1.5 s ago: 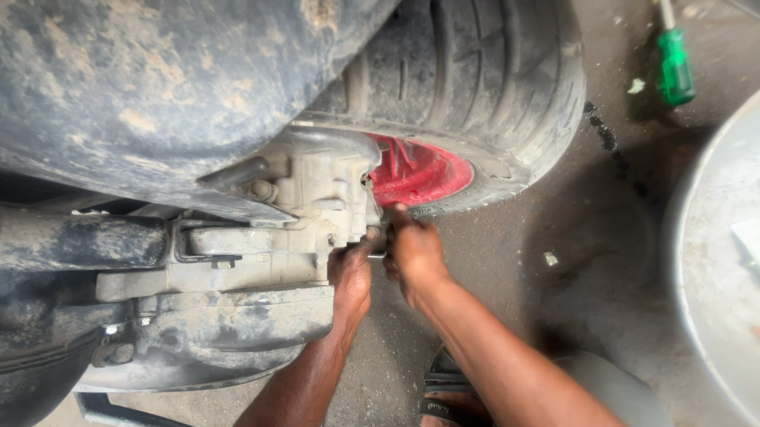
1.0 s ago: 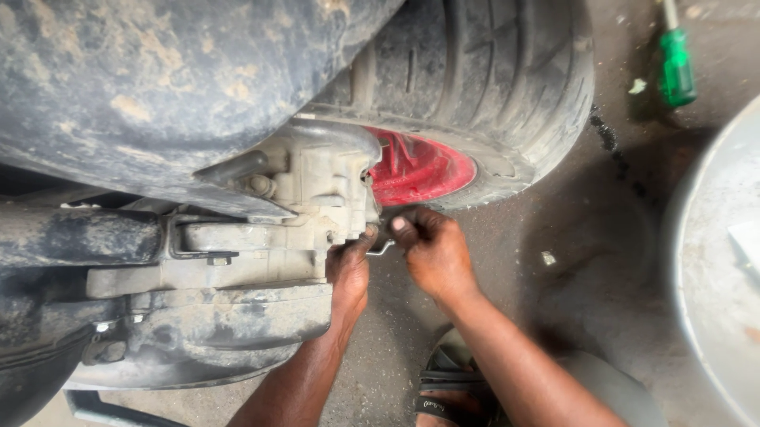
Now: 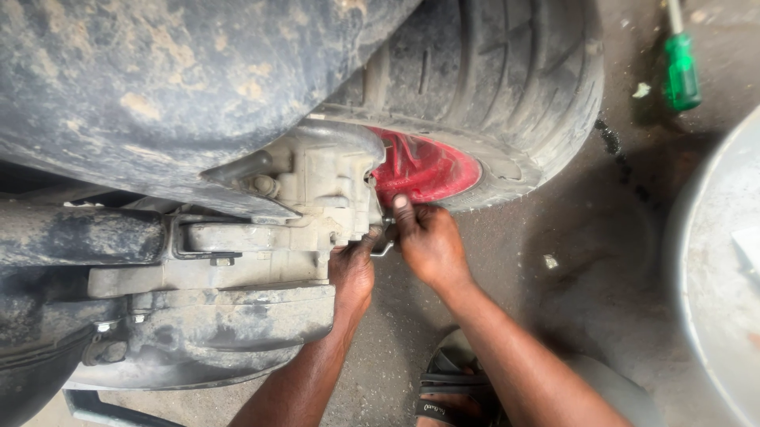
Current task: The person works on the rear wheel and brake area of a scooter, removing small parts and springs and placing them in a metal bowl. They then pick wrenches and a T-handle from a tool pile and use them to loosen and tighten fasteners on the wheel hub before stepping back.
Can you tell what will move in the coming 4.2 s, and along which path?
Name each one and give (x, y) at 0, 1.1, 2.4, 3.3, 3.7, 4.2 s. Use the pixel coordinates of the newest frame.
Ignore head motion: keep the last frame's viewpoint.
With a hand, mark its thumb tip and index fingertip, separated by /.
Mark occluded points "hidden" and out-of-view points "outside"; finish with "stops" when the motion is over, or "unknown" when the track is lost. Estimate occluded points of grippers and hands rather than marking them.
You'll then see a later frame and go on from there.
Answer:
L-shaped metal hex key: (384, 251) (383, 251) (339, 307) (355, 353) (365, 382) (196, 400)
left hand: (377, 230)/(371, 224) (373, 230)/(370, 221) outside outside outside outside
right hand: (396, 199)/(393, 233) (393, 206)/(391, 229) (405, 291)/(419, 277) (369, 288)/(372, 268) (433, 377)/(402, 349) (306, 356)/(343, 323)

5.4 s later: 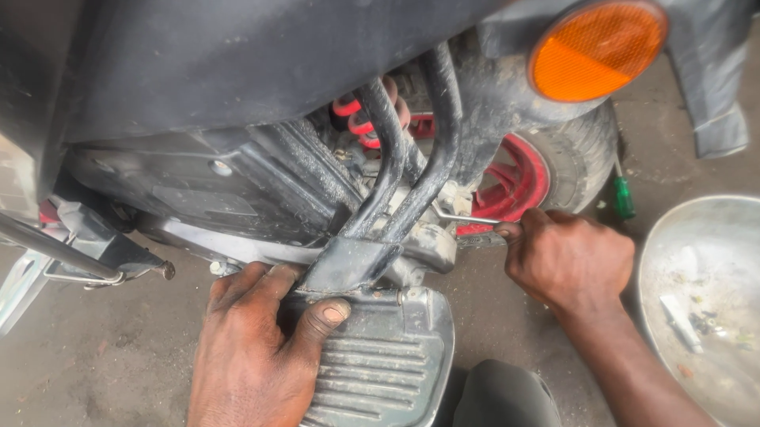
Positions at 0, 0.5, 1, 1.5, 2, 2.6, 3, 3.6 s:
L-shaped metal hex key: (477, 219) (474, 220) (479, 219) (477, 218) (469, 200) (474, 201) (485, 200) (493, 202)
left hand: (348, 300)/(295, 283) (338, 303)/(297, 281) (343, 298)/(306, 268) (348, 293)/(305, 285) (349, 296)/(300, 278) (239, 280)/(257, 276) (251, 279)/(269, 281) (255, 283)/(271, 287)
right hand: (500, 221)/(536, 233) (504, 227)/(532, 230) (507, 227)/(535, 232) (508, 226)/(568, 247) (538, 188)/(570, 216) (504, 207)/(549, 220) (526, 252)/(563, 229) (542, 220)/(548, 223)

